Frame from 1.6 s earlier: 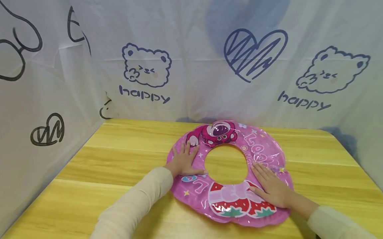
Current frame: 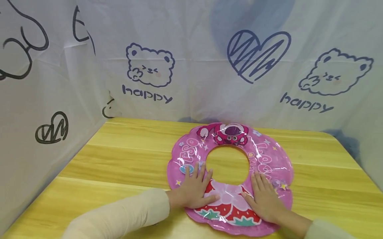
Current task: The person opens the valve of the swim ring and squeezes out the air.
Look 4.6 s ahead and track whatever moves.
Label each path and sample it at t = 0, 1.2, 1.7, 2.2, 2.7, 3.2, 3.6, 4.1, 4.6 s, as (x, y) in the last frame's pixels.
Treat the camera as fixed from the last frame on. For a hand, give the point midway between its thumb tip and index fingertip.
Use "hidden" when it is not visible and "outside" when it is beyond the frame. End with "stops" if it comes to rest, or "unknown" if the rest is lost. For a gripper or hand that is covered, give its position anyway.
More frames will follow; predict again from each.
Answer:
pink inflatable swim ring: (230, 176) (225, 178) (219, 176) stops
left hand: (213, 179) (197, 173) (188, 164) (179, 151) (200, 184) (213, 202) stops
right hand: (243, 180) (251, 151) (247, 157) (248, 176) (245, 150) (235, 155) (237, 162) (236, 173) (227, 189)

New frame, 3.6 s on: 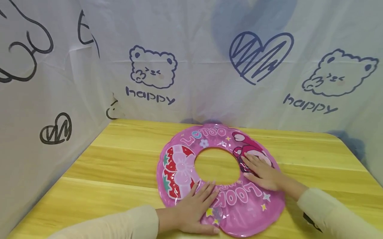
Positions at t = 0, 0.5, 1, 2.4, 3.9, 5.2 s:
right hand: (239, 163) (238, 174) (229, 190) (223, 193) (239, 171) (217, 205)

